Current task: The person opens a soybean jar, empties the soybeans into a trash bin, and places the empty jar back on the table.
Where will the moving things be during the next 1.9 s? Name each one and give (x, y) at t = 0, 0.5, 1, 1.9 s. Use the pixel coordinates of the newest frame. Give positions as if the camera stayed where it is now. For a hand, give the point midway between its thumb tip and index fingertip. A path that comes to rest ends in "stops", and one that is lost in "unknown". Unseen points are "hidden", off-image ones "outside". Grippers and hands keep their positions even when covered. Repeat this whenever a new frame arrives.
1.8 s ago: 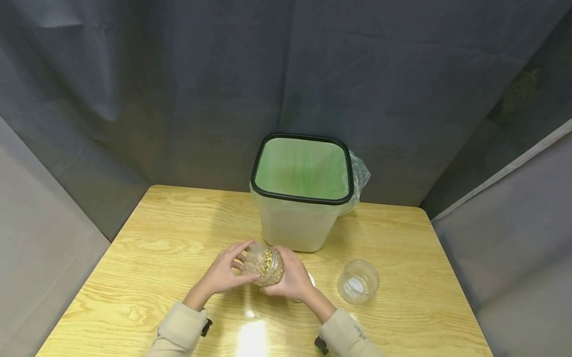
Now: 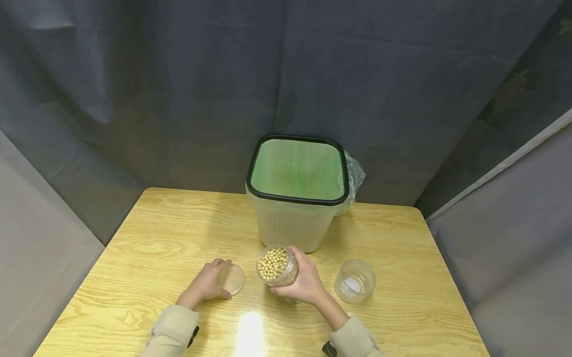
left hand: (242, 275) (242, 251) (241, 225) (252, 178)

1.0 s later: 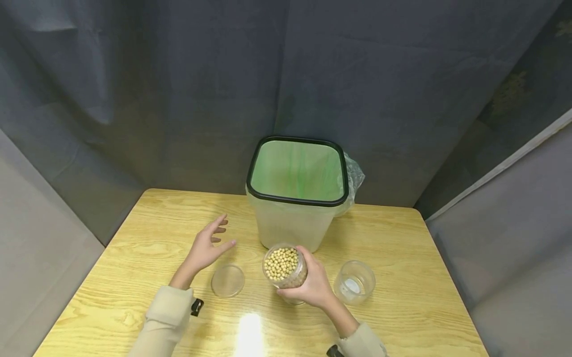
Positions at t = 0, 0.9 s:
left hand: (241, 226) (252, 179)

